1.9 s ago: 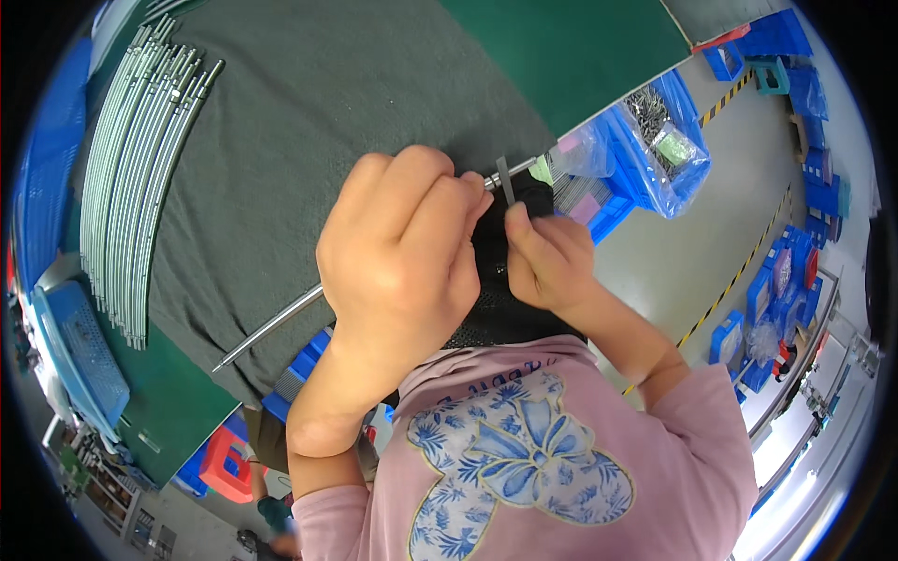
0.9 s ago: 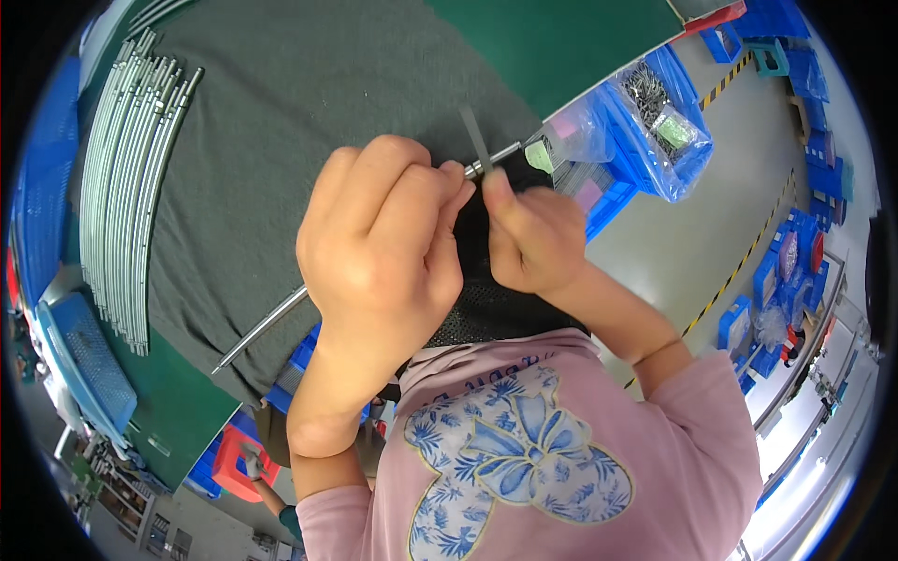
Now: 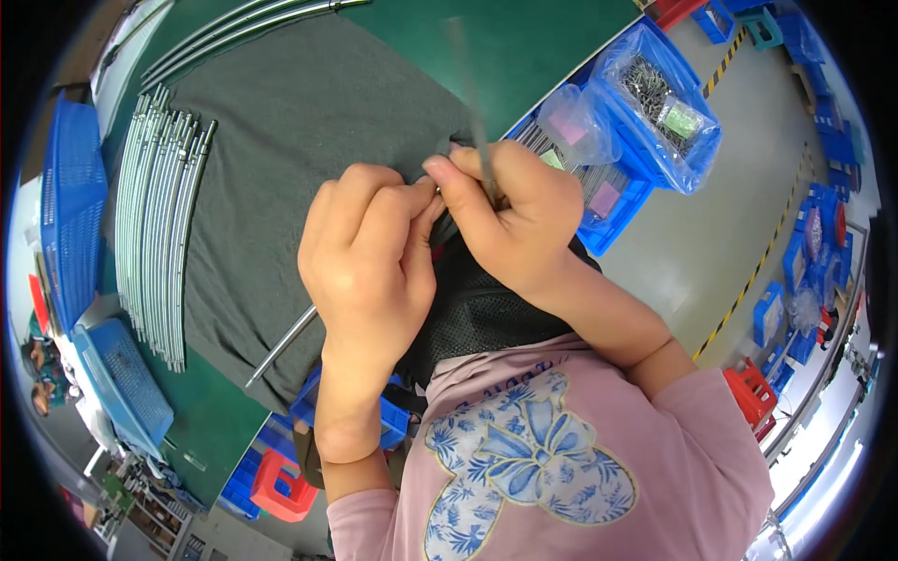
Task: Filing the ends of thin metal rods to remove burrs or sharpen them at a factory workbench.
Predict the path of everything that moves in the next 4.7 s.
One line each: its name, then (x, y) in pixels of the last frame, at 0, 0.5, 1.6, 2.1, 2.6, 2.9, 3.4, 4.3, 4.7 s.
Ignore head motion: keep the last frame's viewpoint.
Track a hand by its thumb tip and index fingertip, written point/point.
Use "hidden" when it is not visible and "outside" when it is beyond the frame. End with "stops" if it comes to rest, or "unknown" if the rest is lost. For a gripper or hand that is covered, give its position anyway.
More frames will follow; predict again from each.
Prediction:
flat gray hand file: (474, 112) (473, 111) (525, 2) outside outside outside (506, 83) (491, 183) (471, 194)
thin metal rod with collar: (359, 264) (357, 264) (232, 144) (269, 23) (247, 29) (244, 33) stops
thin metal rod with collar: (187, 244) (187, 244) (187, 244) (187, 244) (206, 259) (205, 261) (324, 288) (355, 275) (353, 277)
left hand: (431, 198)/(422, 197) (430, 193)/(423, 193) (360, 145)/(313, 80) (232, 223)/(227, 228) (219, 216)/(212, 221) (219, 229)/(213, 223) (341, 290)/(335, 263) (429, 210)/(424, 201) (433, 208)/(428, 195)
right hand: (437, 162)/(461, 175) (442, 162)/(462, 164) (531, 50)/(526, 93) outside/(490, 3) outside (394, 1)/outside (507, 144)/(495, 154) (514, 221)/(503, 227) (495, 228)/(485, 226)

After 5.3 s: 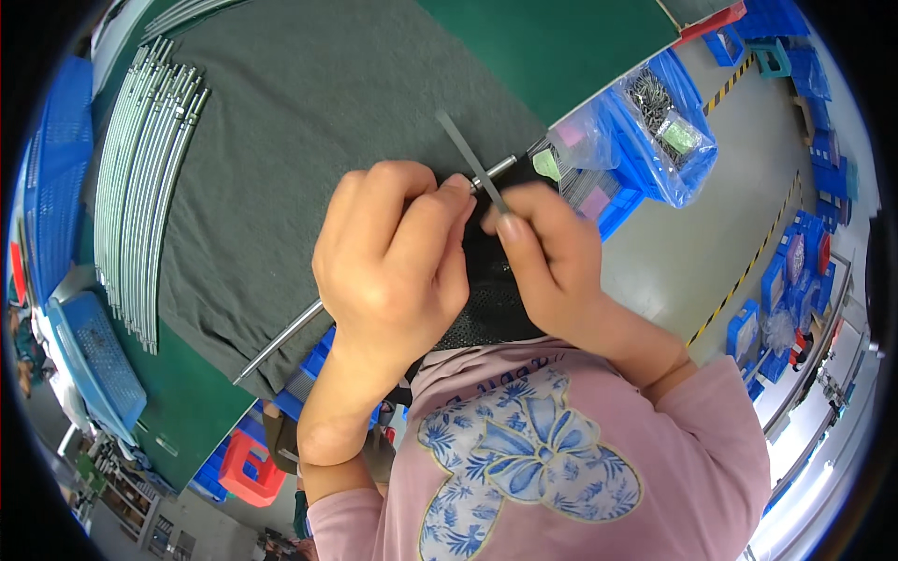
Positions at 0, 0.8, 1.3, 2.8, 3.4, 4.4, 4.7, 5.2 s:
flat gray hand file: (481, 174) (491, 192) (471, 158) (509, 228) (502, 220) (562, 110) (551, 109) (552, 102)
thin metal rod with collar: (368, 265) (372, 262) (375, 260) (384, 255) (387, 256) (394, 252) (387, 251) (383, 251)
right hand: (496, 222)/(490, 217) (492, 227)/(483, 222) (491, 213)/(477, 214) (498, 240)/(485, 242) (498, 239)/(487, 245) (495, 181)/(516, 158) stops

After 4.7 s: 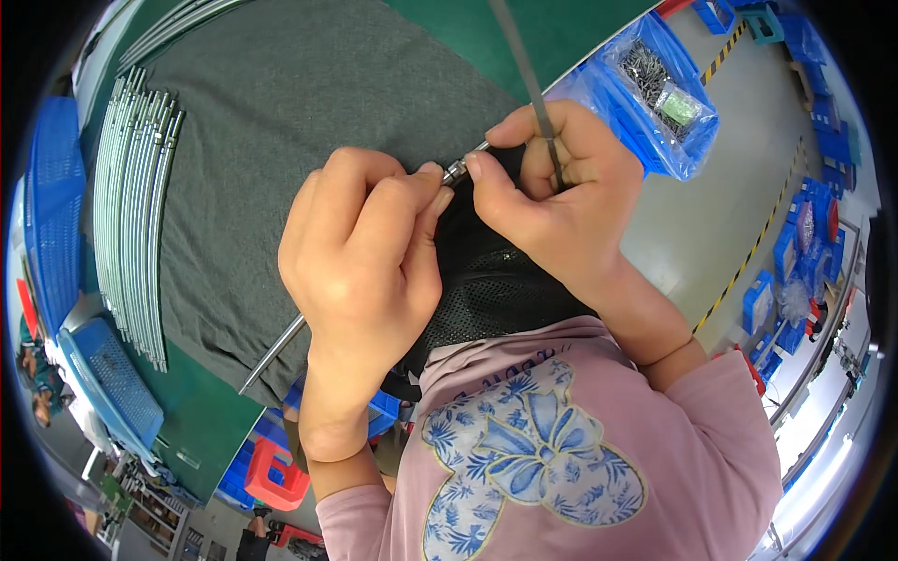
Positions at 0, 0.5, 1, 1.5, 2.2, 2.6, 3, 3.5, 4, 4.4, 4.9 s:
flat gray hand file: (532, 87) (532, 80) (511, 119) (589, 53) (568, 86) (531, 99) (499, 180) (494, 203) (477, 183) (499, 213) (489, 201)
left hand: (432, 193)/(427, 185) (434, 193)/(427, 186) (429, 194)/(420, 188) (425, 209)/(418, 207) (430, 211)/(422, 206) (428, 195)/(427, 185) (431, 195)/(426, 187) (433, 190)/(431, 184) stops
right hand: (478, 163)/(499, 141) (474, 168)/(501, 141) (477, 187)/(486, 149) (579, 103)/(576, 111) (560, 143)/(560, 140) (550, 145)/(540, 156) (525, 225)/(507, 199) (537, 256)/(497, 204) (524, 248)/(480, 187) (534, 266)/(487, 202) (528, 252)/(482, 193)

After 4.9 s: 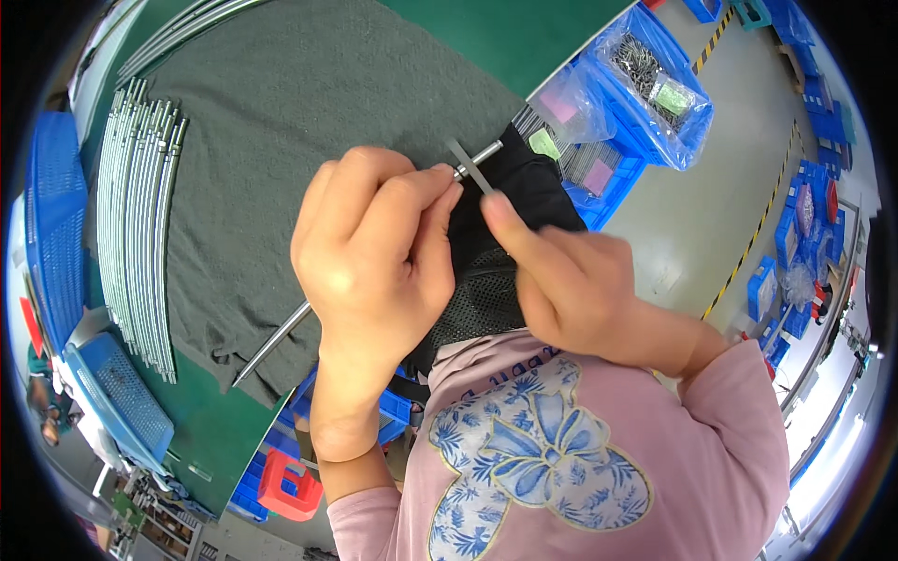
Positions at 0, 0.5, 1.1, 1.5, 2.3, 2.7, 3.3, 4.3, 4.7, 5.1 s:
flat gray hand file: (492, 196) (464, 164) (519, 220) (517, 221) (469, 174) (469, 172) (465, 163) (483, 97) (558, 74) (532, 72)
right hand: (534, 246)/(486, 188) (522, 238)/(469, 178) (564, 271)/(525, 225) (562, 268)/(520, 223) (524, 239)/(474, 180) (512, 227)/(473, 176) (510, 220)/(472, 163) (451, 168)/(462, 80) (530, 121)/(558, 48) (502, 122)/(524, 45)

